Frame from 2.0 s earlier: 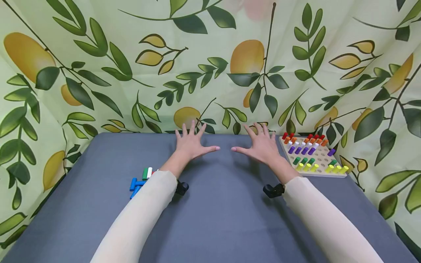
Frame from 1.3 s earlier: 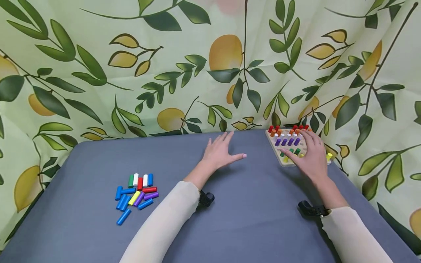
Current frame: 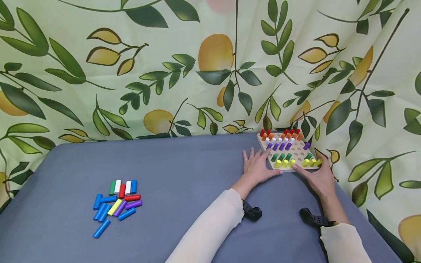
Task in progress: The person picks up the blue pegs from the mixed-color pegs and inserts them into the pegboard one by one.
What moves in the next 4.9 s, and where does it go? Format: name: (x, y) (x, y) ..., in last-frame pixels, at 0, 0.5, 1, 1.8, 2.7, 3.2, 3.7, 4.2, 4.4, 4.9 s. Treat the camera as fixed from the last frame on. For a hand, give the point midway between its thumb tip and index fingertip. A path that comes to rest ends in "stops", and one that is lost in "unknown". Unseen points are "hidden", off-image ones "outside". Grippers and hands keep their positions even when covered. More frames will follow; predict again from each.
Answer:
wooden pegboard with colored pegs: (288, 150) (288, 151) (278, 152) (259, 155) (213, 156) (191, 155) stops
left hand: (279, 161) (278, 164) (268, 166) (246, 169) (198, 172) (173, 172) (170, 170) (168, 169) (159, 166) (130, 170)
right hand: (313, 159) (313, 162) (304, 167) (284, 171) (236, 170) (213, 170) (212, 168) (211, 165) stops

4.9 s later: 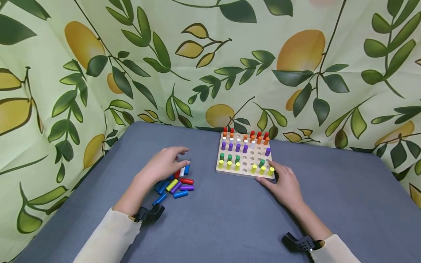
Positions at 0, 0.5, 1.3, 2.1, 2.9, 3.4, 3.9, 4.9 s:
blue peg: (187, 169) (187, 169) (188, 164) (190, 155) (210, 142) (219, 140) (223, 146) (223, 149)
left hand: (191, 157) (192, 163) (194, 163) (192, 156) (214, 142) (223, 138) (225, 144) (226, 149)

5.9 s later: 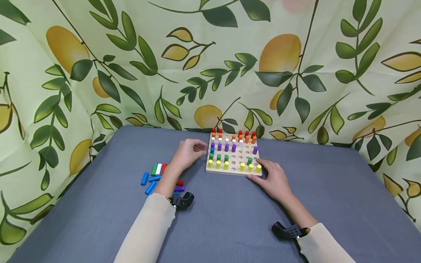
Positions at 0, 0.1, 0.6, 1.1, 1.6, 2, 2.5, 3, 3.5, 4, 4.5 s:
blue peg: (149, 202) (149, 202) (149, 202) (149, 202) (149, 202) (152, 196) (161, 182) (166, 172) (188, 147) (220, 139) (218, 140)
left hand: (207, 150) (206, 150) (186, 163) (158, 176) (156, 181) (157, 198) (164, 183) (170, 174) (192, 147) (224, 137) (222, 139)

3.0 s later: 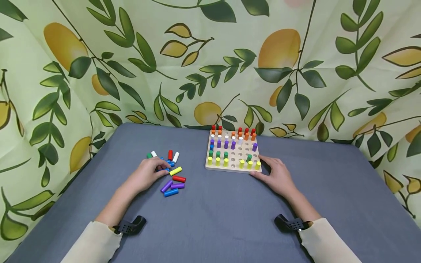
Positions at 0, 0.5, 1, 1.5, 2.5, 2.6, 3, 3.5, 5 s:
blue peg: (166, 169) (187, 144) (219, 136) (217, 137) (219, 145) stops
left hand: (170, 171) (192, 144) (223, 135) (221, 137) (223, 144) (223, 145) (223, 145) (222, 146) (196, 149)

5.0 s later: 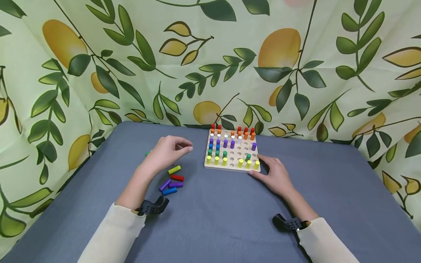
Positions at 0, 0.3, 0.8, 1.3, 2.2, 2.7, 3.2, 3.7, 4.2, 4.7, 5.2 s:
blue peg: (169, 191) (169, 191) (173, 190) (175, 182) (198, 153) (221, 138) (225, 140) (226, 144) (225, 147) stops
left hand: (195, 148) (175, 171) (175, 192) (177, 184) (202, 155) (224, 139) (228, 140) (231, 145) (229, 148) (229, 149) (214, 138)

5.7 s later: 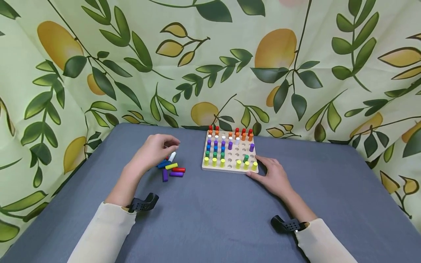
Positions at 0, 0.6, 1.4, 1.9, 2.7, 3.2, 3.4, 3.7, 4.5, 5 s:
blue peg: hidden hidden (156, 160) (159, 154) (181, 153) (212, 146) (222, 141) (231, 140) (231, 145) (230, 146)
left hand: (180, 146) (163, 158) (158, 159) (162, 156) (187, 156) (218, 149) (228, 144) (238, 142) (237, 146) (237, 148)

